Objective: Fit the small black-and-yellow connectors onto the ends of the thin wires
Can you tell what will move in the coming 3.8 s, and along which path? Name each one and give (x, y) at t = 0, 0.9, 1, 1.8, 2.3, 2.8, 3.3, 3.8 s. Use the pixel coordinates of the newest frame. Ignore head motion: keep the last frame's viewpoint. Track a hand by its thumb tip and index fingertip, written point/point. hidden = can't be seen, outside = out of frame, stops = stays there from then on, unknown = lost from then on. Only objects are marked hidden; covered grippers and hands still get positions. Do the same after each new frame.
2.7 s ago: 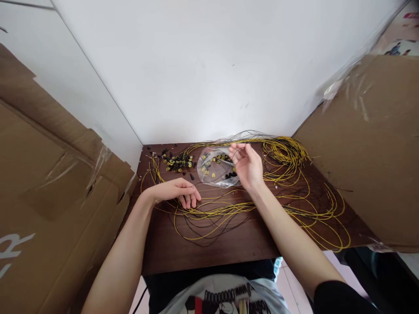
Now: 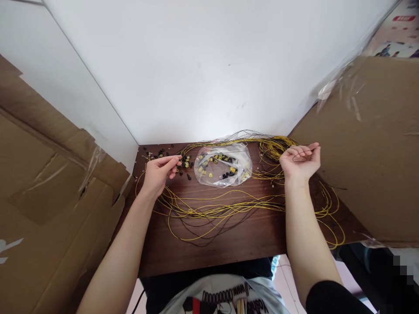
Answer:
thin black wire: (252, 157) (254, 187) (254, 190) (258, 179) (258, 185) (259, 186) (250, 183) (246, 186)
small black-and-yellow connector: hidden hidden hidden hidden (219, 177) (222, 172) (212, 170) (207, 170)
left hand: (180, 160)/(182, 158) (206, 177)/(209, 177) (205, 175)/(207, 176) (202, 173)/(204, 174) (203, 180)/(208, 181) (202, 174)/(207, 174) (207, 174)/(208, 168) (207, 176)/(206, 171)
right hand: (318, 145)/(317, 146) (212, 172)/(208, 172) (208, 179)/(203, 174) (223, 168)/(223, 170) (222, 176)/(220, 178) (223, 172)/(222, 172) (212, 168)/(214, 168) (208, 171)/(207, 170)

